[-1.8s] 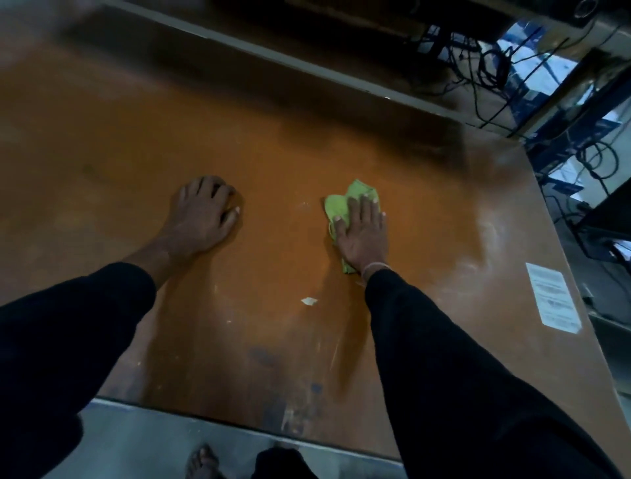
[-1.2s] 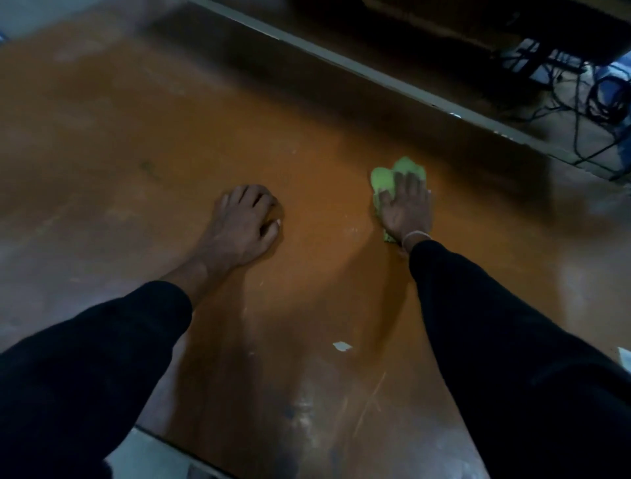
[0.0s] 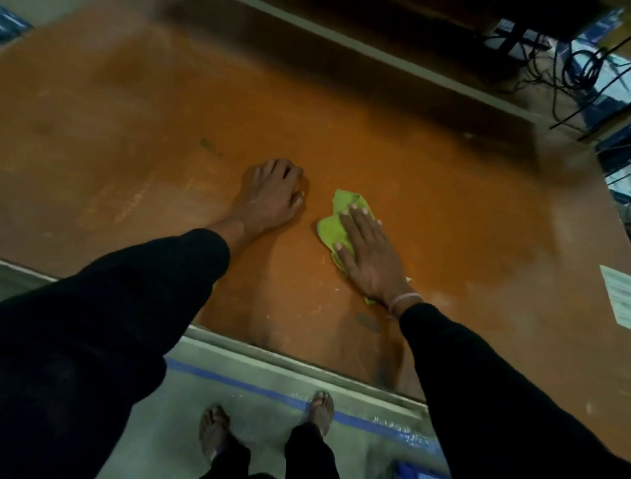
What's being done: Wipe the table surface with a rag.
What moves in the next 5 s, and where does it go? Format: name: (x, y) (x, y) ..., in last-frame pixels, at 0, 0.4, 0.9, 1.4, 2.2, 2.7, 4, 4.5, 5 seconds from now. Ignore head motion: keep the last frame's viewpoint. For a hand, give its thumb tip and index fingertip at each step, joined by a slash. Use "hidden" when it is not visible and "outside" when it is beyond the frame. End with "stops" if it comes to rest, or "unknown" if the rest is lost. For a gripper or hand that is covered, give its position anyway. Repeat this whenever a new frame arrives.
green cloth rag: (345, 229) (296, 271) (331, 248) (293, 224) (328, 139) (324, 111) (243, 199) (155, 245) (228, 196)
left hand: (301, 192)/(297, 173) (247, 182)/(241, 171) (247, 184)/(241, 171) (250, 184)/(242, 171) (234, 154)/(228, 143) (234, 153)/(228, 139) (186, 155)/(184, 142) (153, 146)/(152, 134) (152, 146)/(152, 134)
right hand: (340, 242)/(347, 214) (292, 290)/(296, 252) (318, 258)/(340, 234) (287, 239)/(293, 207) (322, 142)/(335, 128) (311, 112)/(328, 102) (229, 211)/(253, 188) (150, 272)/(163, 230) (211, 202)/(241, 184)

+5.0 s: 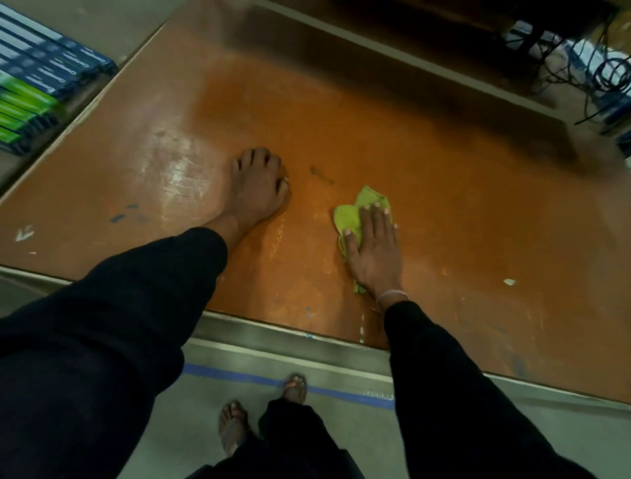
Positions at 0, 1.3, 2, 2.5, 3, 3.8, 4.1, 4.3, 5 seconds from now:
green cloth rag: (360, 222) (322, 113) (293, 103) (316, 138) (296, 187) (270, 224) (240, 212) (241, 184) (283, 112)
left hand: (283, 181)/(274, 168) (256, 146)/(245, 135) (255, 146)/(246, 133) (252, 144)/(245, 135) (241, 150)/(241, 138) (189, 149)/(186, 139) (188, 150)/(187, 139) (188, 149)/(186, 138) (169, 123)/(166, 112)
right hand: (350, 231)/(366, 210) (319, 119)/(324, 104) (295, 113)/(297, 96) (306, 140)/(322, 126) (286, 196)/(306, 176) (255, 234)/(281, 213) (235, 230)/(248, 198) (233, 199)/(251, 174) (266, 113)/(289, 104)

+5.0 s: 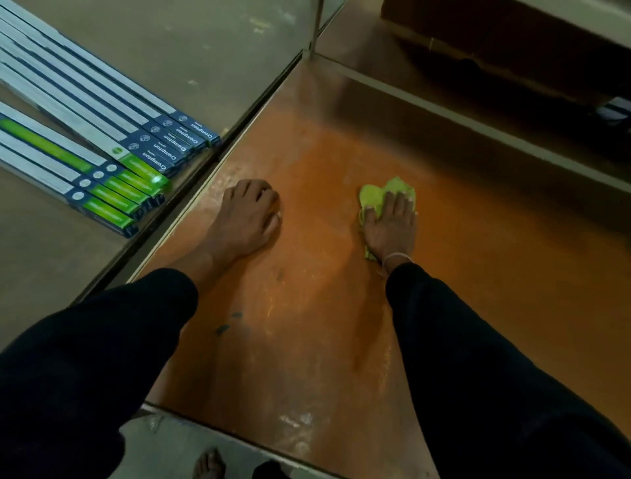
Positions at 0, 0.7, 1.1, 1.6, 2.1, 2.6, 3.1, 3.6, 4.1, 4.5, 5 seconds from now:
green cloth rag: (385, 204) (348, 149) (329, 152) (330, 199) (275, 258) (264, 326) (213, 322) (174, 298) (107, 305) (52, 347) (186, 237)
left hand: (277, 217)/(272, 201) (277, 213)/(272, 195) (278, 213)/(273, 195) (268, 212)/(268, 199) (227, 239)/(230, 224) (200, 251)/(204, 236) (134, 296)/(140, 265) (100, 402)/(89, 323) (103, 401)/(83, 332) (86, 430)/(74, 367) (93, 394)/(83, 339)
right hand: (370, 206)/(391, 194) (336, 152)/(351, 140) (318, 155)/(330, 140) (320, 204)/(337, 186) (266, 273)/(285, 242) (252, 346)/(281, 309) (198, 343)/(228, 301) (164, 321)/(186, 277) (104, 333)/(120, 284) (50, 368)/(68, 311) (176, 248)/(198, 216)

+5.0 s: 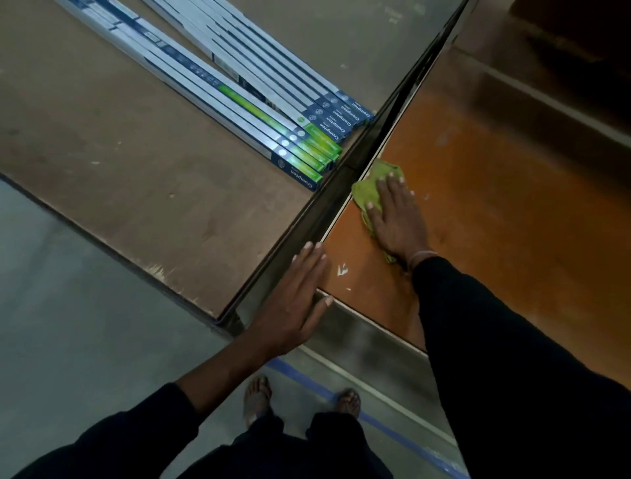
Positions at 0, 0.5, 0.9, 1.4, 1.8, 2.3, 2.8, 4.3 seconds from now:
green cloth rag: (376, 196) (381, 169) (429, 140) (423, 116) (469, 151) (449, 244) (454, 296) outside
left hand: (329, 296)/(324, 256) (371, 257)/(374, 226) (402, 219)/(400, 197) (404, 215)/(406, 190) (406, 216)/(407, 192) (409, 217)/(405, 198) (420, 256)/(424, 232) outside
right hand: (372, 202)/(383, 180) (382, 179)/(383, 157) (425, 141)/(434, 129) (421, 116)/(428, 105) (460, 149)/(474, 142) (445, 250)/(462, 232) (465, 293)/(504, 281) outside

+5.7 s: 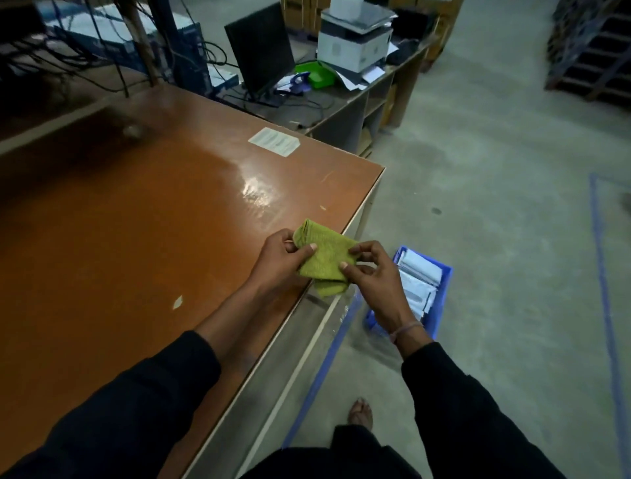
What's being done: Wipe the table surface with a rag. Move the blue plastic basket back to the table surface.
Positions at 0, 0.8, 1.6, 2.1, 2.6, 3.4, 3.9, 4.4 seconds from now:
green cloth rag: (325, 256) (329, 193) (322, 197) stops
blue plastic basket of white packages: (415, 292) (415, 292) (415, 292) (415, 292) (415, 292) (412, 294) (434, 271) (483, 236)
left hand: (313, 249)/(305, 246) (325, 187)/(319, 178) (436, 215)/(433, 203) (433, 263)/(428, 252) (400, 283)/(397, 272) (394, 278)/(395, 268) (414, 251)/(414, 237) (480, 202)/(462, 184)
right hand: (343, 265)/(354, 255) (338, 198)/(346, 186) (465, 232)/(474, 226) (493, 282)/(500, 276) (440, 300)/(448, 295) (444, 298)/(446, 289) (481, 268)/(481, 257) (562, 222)/(557, 204)

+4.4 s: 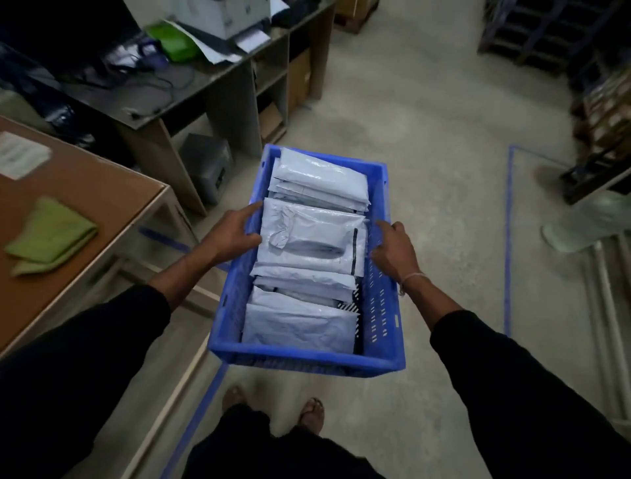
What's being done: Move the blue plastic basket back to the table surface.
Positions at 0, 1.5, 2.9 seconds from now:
blue plastic basket of white packages: (311, 261) outside outside
left hand: (258, 237)/(260, 205) outside outside
right hand: (377, 249)/(378, 223) outside outside

